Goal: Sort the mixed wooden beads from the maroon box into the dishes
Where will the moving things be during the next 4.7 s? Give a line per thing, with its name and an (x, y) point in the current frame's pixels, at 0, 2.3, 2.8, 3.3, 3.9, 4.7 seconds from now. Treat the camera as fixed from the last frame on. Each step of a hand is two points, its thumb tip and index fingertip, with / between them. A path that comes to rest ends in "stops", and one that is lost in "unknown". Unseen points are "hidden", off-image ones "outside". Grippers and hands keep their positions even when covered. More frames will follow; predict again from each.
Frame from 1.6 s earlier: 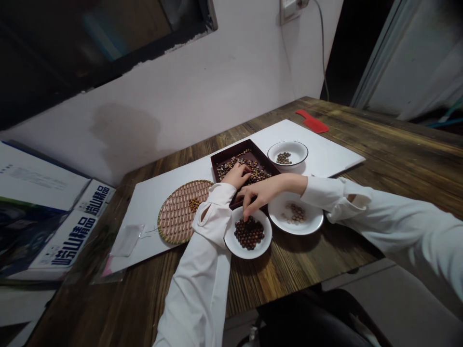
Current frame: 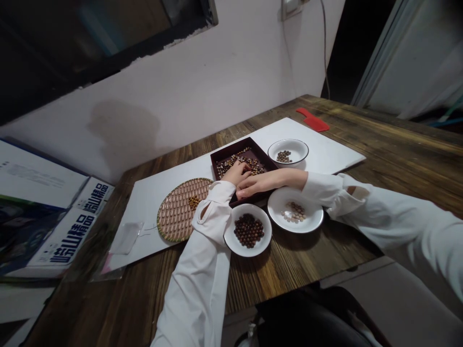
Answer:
right hand: (239, 197)/(235, 201) (236, 174)/(241, 181) (238, 181)/(241, 189) (240, 191)/(242, 196) (240, 199)/(242, 203) (240, 200)/(240, 204)

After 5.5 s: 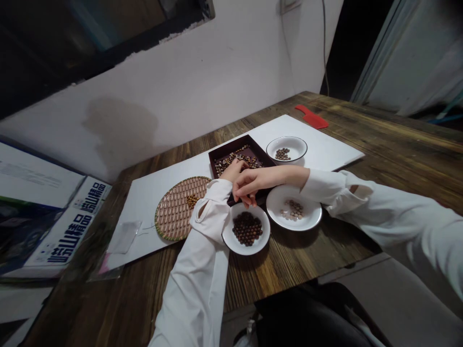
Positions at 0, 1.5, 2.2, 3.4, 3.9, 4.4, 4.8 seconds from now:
right hand: (236, 197)/(238, 203) (250, 226)/(243, 224) (250, 228)/(246, 228) (251, 215)/(252, 216) (253, 215)/(251, 217) (253, 217)/(242, 216) (252, 218)/(243, 217)

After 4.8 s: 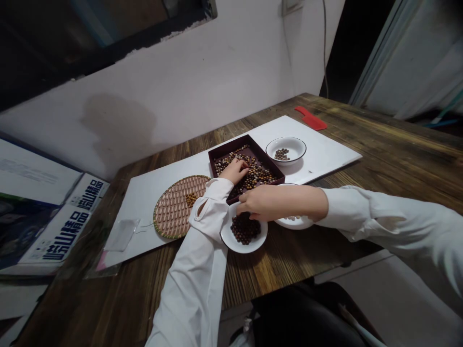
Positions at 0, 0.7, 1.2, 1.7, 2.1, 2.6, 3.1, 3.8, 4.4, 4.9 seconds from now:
right hand: (251, 217)/(242, 216) (249, 217)/(243, 216) (249, 217)/(242, 216) (249, 215)/(244, 214) (250, 214)/(245, 214) (249, 215)/(244, 214) (251, 213)/(254, 213) (252, 213)/(255, 214) (251, 212)/(255, 216) (247, 186)/(245, 188)

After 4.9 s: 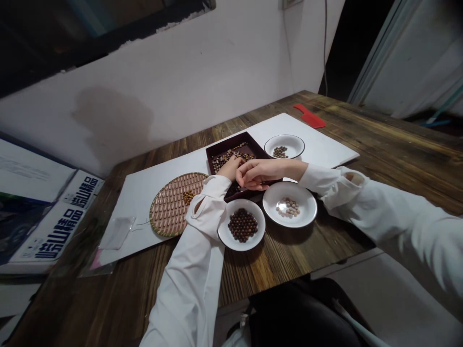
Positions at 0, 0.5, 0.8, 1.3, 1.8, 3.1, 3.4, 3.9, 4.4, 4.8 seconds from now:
right hand: (245, 183)/(243, 185) (241, 161)/(239, 160) (246, 152)/(246, 148) (247, 151)/(247, 148) unknown

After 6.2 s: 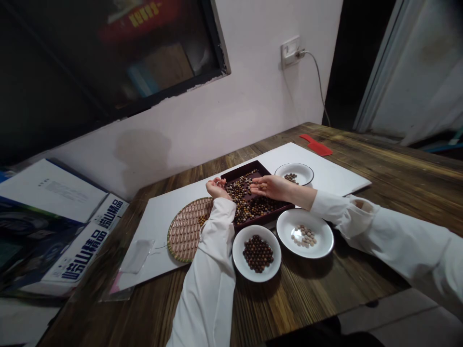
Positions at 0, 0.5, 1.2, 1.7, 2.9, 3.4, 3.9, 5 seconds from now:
left hand: (211, 180)/(213, 183) (214, 180)/(214, 182) (212, 182)/(212, 183) (210, 180)/(212, 180) (204, 178)/(212, 176) (222, 173)/(224, 173) (255, 179)/(257, 185) (261, 183)/(261, 197)
right hand: (259, 182)/(253, 180) (258, 183)/(253, 180) (257, 183)/(253, 180) (257, 182)/(252, 180) (257, 183)/(252, 180) (257, 185)/(250, 180) (258, 187)/(252, 178) (262, 169)/(267, 174)

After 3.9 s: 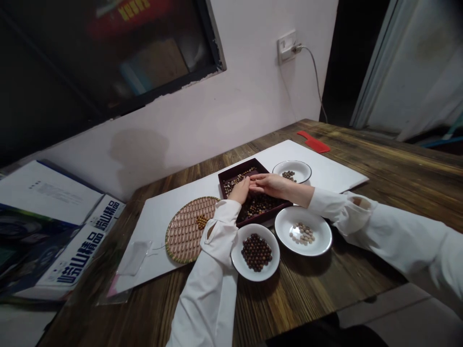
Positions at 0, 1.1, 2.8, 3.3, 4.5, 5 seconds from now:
left hand: (252, 177)/(255, 183) (259, 181)/(259, 195) (259, 191)/(262, 192) stops
right hand: (256, 186)/(250, 177) (260, 167)/(265, 172) (262, 194)/(277, 199) (262, 198)/(283, 200) (261, 197)/(277, 199) (250, 192)/(271, 197)

